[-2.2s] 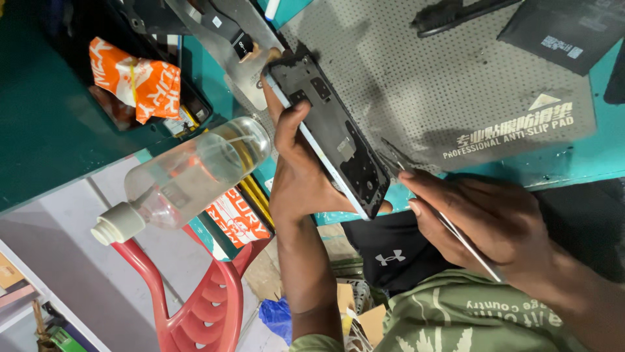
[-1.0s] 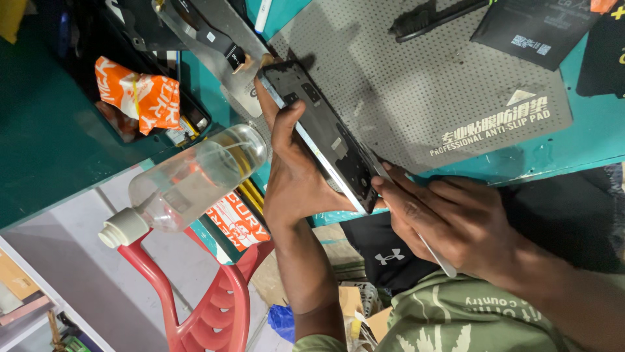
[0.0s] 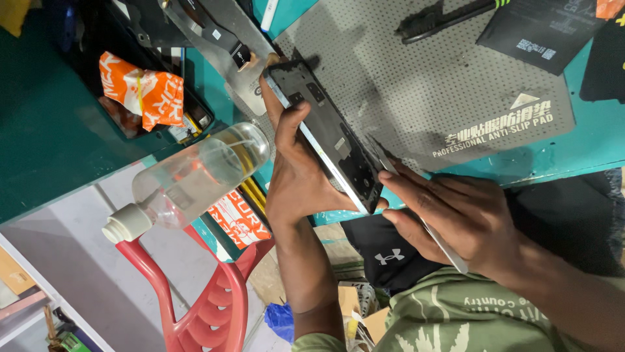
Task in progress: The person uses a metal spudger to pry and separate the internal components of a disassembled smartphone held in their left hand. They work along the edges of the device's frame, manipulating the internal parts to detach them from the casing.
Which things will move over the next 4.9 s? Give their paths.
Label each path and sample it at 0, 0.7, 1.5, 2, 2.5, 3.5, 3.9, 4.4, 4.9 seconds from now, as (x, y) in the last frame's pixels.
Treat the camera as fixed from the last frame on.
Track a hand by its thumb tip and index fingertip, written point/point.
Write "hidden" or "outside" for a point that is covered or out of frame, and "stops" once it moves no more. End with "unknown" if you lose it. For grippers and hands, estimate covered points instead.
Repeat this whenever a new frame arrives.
thin metal spudger: (417, 210) (411, 209) (405, 213) (385, 187) (398, 178) (402, 184) (402, 182) (408, 174) (403, 183)
left hand: (387, 205)/(292, 105) (390, 202)/(298, 104) (384, 187)/(300, 104) (377, 173)/(298, 107) (382, 203)/(294, 112) (388, 186)/(297, 113) (388, 183)/(297, 110) (389, 200)/(297, 107) (383, 205)/(286, 113)
right hand: (397, 206)/(391, 171) (406, 197)/(387, 173) (404, 207)/(385, 174) (384, 183)/(364, 149) (387, 171)/(369, 135) (392, 178)/(376, 149) (390, 175)/(375, 145) (393, 179)/(374, 140) (387, 185)/(376, 147)

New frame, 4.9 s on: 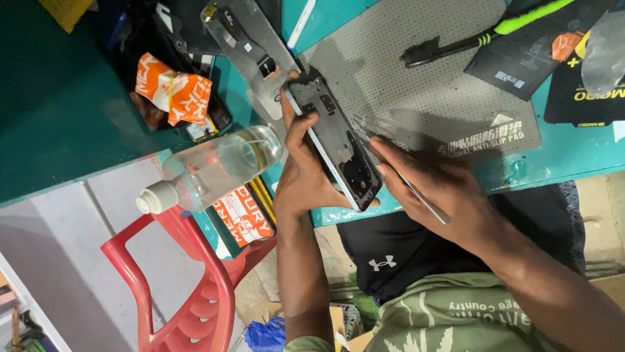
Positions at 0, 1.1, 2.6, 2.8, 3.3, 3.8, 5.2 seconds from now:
thin metal spudger: (400, 177) (396, 182) (391, 183) (392, 183) (389, 183) (393, 188) (392, 188)
left hand: (379, 205)/(305, 113) (377, 195)/(308, 107) stops
right hand: (386, 181)/(380, 144) (386, 184)/(380, 153) (387, 182)/(379, 156) (388, 182)/(380, 155) (385, 182)/(377, 153) (388, 187)/(380, 161) (389, 187)/(382, 162)

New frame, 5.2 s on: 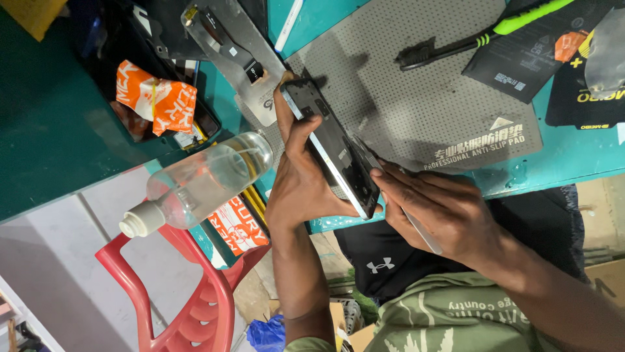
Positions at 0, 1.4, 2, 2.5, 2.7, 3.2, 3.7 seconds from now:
thin metal spudger: (394, 198) (392, 198) (387, 197) (375, 182) (397, 204) (388, 200) (384, 200)
left hand: (378, 203)/(308, 115) (377, 202)/(306, 122) (377, 200)/(306, 122) (372, 206)/(300, 126) (375, 210)/(299, 124) (375, 206)/(300, 122) (370, 203)/(297, 131)
right hand: (392, 196)/(384, 172) (387, 193)/(380, 168) (381, 193)/(373, 164) (369, 185)/(360, 151) (392, 197)/(380, 171) (380, 193)/(373, 164) (379, 195)/(372, 166)

